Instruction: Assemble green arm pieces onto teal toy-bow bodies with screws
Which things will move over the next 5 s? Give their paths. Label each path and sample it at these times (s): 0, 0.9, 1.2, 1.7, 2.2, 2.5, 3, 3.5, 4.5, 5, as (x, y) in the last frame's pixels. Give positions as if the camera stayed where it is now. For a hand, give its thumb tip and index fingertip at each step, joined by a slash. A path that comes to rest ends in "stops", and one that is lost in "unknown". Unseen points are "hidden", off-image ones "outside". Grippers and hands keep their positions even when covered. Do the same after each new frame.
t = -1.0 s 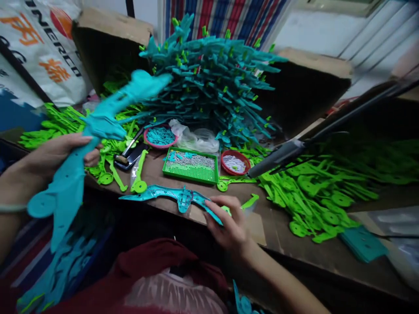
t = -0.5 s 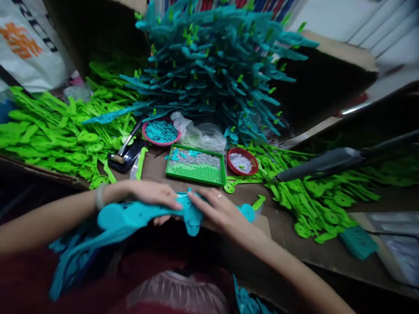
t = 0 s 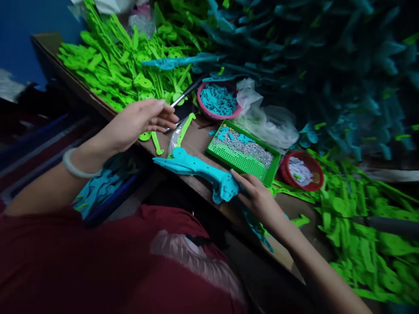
teal toy-bow cover shell: (223, 184) (238, 193) (240, 198) (255, 203) (247, 194) (245, 198) (241, 201) (237, 193) (230, 178) (231, 179)
left hand: (167, 99)/(174, 113) (177, 181)/(180, 174) (171, 177)/(179, 166) (189, 186)/(197, 185) (185, 171)/(189, 161) (171, 170)/(176, 161) (175, 179)/(178, 165) unknown
right hand: (238, 190)/(231, 170) (249, 200)/(241, 180) (252, 205)/(246, 184) (268, 209)/(264, 191) (260, 205)/(254, 184) (258, 208)/(251, 187) (254, 210)/(247, 190) (294, 230)/(296, 218) (302, 250)/(297, 240) (300, 253)/(305, 245)

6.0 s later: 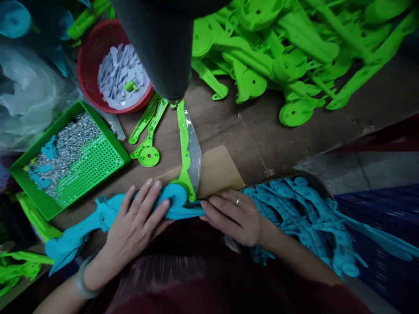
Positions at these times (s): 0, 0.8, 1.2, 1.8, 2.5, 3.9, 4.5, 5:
teal toy-bow cover shell: (115, 212) (113, 208) (107, 215) (124, 217) (122, 216) (126, 211) (117, 219) (111, 221)
gray electric screwdriver: (164, 44) (164, 44) (164, 44) hidden (53, 70) (30, 81) (21, 63) outside
left hand: (164, 215)/(169, 204) (163, 208)/(169, 187) (134, 242)/(117, 217) (116, 239)/(115, 225) (128, 241)/(121, 224) (132, 238)/(132, 224) (123, 243)/(121, 227) (117, 246)/(116, 232)
right hand: (203, 213)/(200, 209) (199, 220)/(191, 208) (261, 169)/(294, 141) (52, 222)/(30, 149) outside outside outside (55, 308)/outside

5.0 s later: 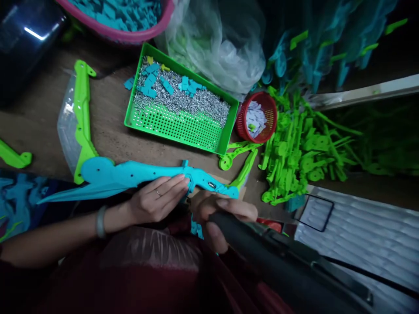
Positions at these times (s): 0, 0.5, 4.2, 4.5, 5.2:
gray electric screwdriver: (288, 266) (368, 186) hidden (320, 252) (367, 81)
left hand: (176, 200)/(188, 190) (183, 196)/(194, 185) (205, 185)/(207, 179) (203, 184)/(206, 177) (209, 128)/(205, 110)
right hand: (206, 226)/(225, 208) (305, 178)/(335, 142) unknown

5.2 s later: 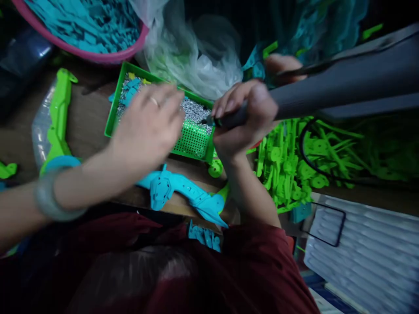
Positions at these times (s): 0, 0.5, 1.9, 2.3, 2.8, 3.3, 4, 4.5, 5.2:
gray electric screwdriver: (327, 85) (291, 84) hidden (340, 172) (292, 87) (327, 104) outside (345, 307) (357, 145)
left hand: (184, 136)/(181, 119) (200, 211)/(209, 195) (210, 220)/(217, 213) (209, 216)/(214, 212) (211, 220)/(214, 211) (210, 220)/(216, 212) (210, 219)/(220, 216) (210, 219)/(221, 216) (206, 224)/(214, 216)
right hand: (214, 99)/(221, 72) (212, 99)/(225, 85) unknown

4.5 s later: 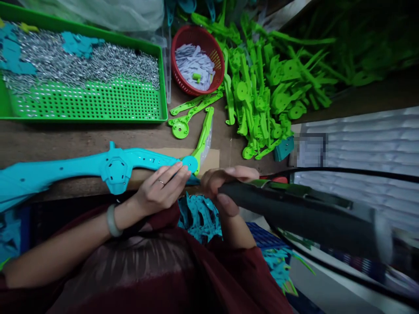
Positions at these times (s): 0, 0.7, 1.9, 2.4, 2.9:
teal toy-bow cover shell: (116, 170) (120, 168) (110, 174) (117, 176) (124, 177)
gray electric screwdriver: (304, 212) hidden (242, 135) (188, 181) outside
left hand: (181, 181)/(192, 175) (179, 188)/(186, 177) (164, 194)/(172, 188) unknown

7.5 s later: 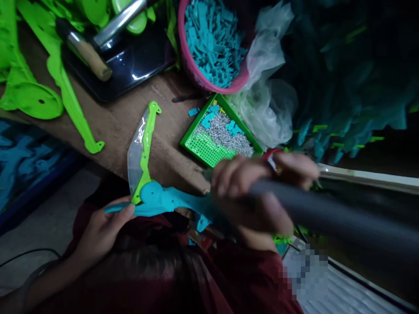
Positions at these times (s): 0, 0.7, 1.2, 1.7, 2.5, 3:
teal toy-bow cover shell: (202, 209) (193, 205) (200, 204) (208, 211) (177, 203) (171, 201)
gray electric screwdriver: (334, 222) (252, 270) (226, 285) (358, 154) (265, 238) (220, 279)
left hand: (132, 205)/(134, 199) (133, 206)/(138, 198) (133, 206)/(136, 199) (129, 202)/(133, 199) (140, 205)/(145, 203) (140, 207)/(146, 202)

